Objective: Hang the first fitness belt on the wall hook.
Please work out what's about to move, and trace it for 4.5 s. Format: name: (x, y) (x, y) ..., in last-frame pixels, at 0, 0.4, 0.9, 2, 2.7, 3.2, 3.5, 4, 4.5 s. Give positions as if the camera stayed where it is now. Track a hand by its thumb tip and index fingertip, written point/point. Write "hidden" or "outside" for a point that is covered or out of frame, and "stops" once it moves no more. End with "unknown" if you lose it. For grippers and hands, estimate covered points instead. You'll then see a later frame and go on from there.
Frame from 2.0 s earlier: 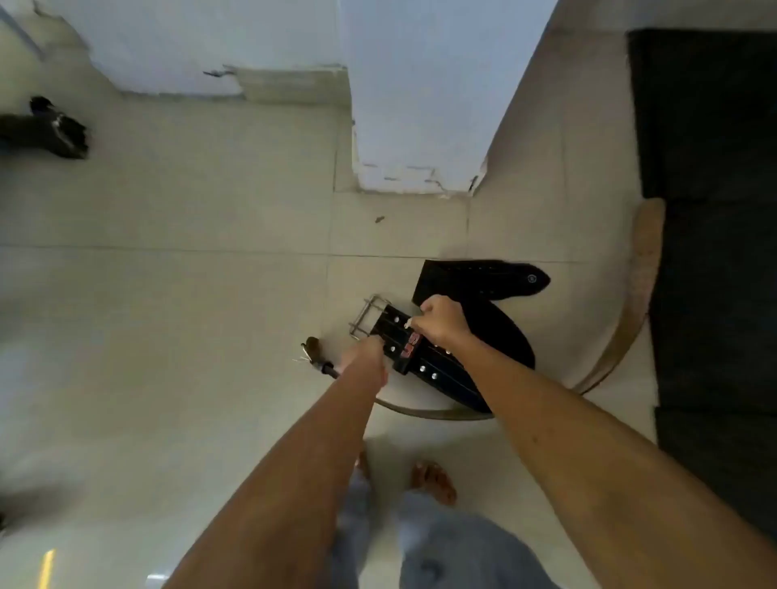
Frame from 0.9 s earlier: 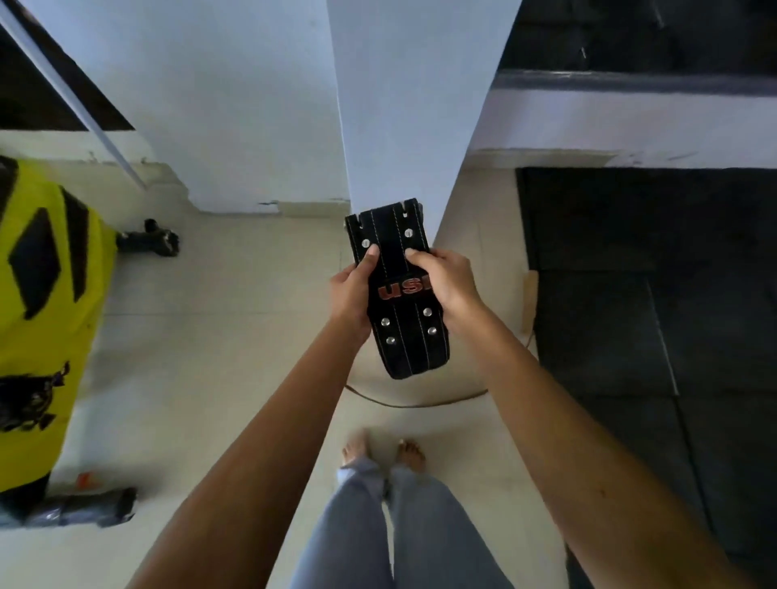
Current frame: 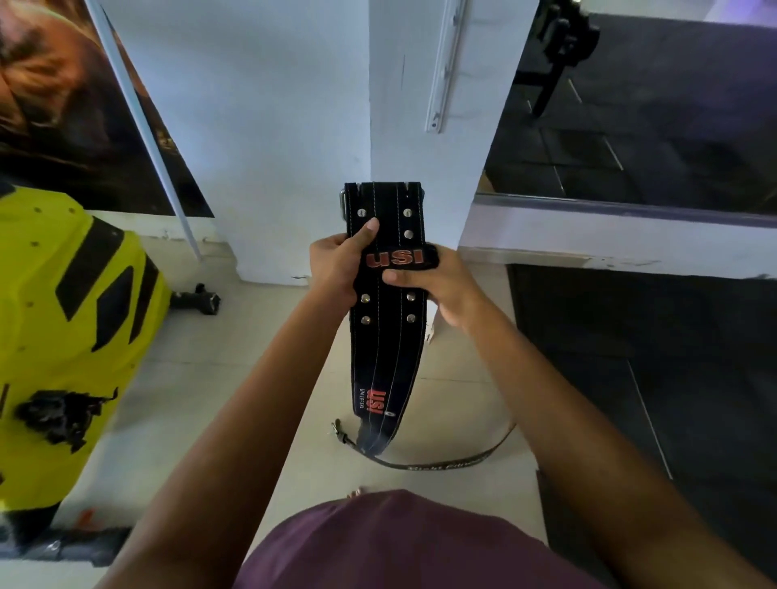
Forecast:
black USI weightlifting belt: (386, 328) (386, 309) (391, 317) (382, 335) (383, 311) (424, 267) (434, 249) (462, 97) outside
left hand: (380, 225)/(374, 247) (392, 246)/(384, 236) (381, 234)/(380, 238) (369, 202)/(385, 219) (370, 176)/(379, 195) (408, 167)/(431, 150) (415, 160)/(421, 157) outside outside
right hand: (385, 279)/(388, 256) (385, 230)/(390, 227) (390, 222)/(394, 219) (399, 215)/(395, 221) (409, 227)/(412, 209) (456, 162)/(443, 156) (454, 159)/(446, 144) outside outside

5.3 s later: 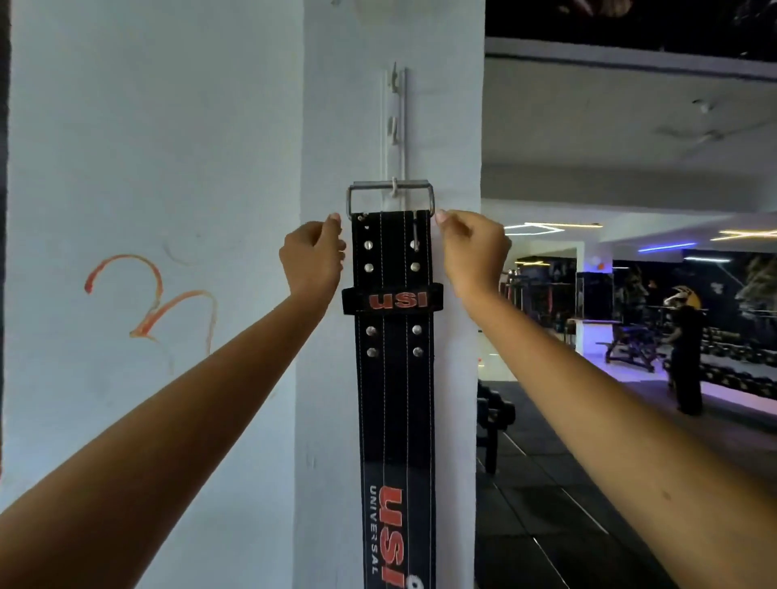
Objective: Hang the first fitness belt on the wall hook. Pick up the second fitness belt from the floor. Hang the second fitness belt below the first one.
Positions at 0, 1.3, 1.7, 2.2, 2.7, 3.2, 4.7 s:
left hand: (336, 216)/(344, 236) outside unknown
right hand: (443, 214)/(443, 237) outside unknown

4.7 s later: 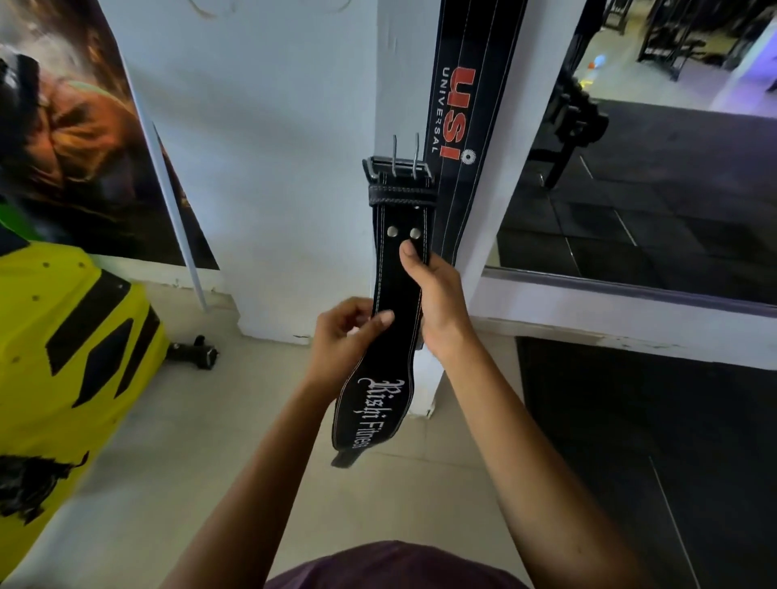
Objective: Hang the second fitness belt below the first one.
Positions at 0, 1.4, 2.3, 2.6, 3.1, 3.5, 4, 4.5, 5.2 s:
black Rishi Fitness belt with tan lining: (382, 358) (421, 394) (438, 360) (445, 282) (465, 39) outside outside outside outside
left hand: (390, 319)/(387, 320) (411, 283)/(394, 249) (438, 236)/(416, 175) (441, 133)/(410, 36) outside unknown
right hand: (398, 247)/(388, 261) (423, 292)/(455, 243) (446, 239)/(476, 180) (454, 137)/(507, 52) outside outside outside outside outside

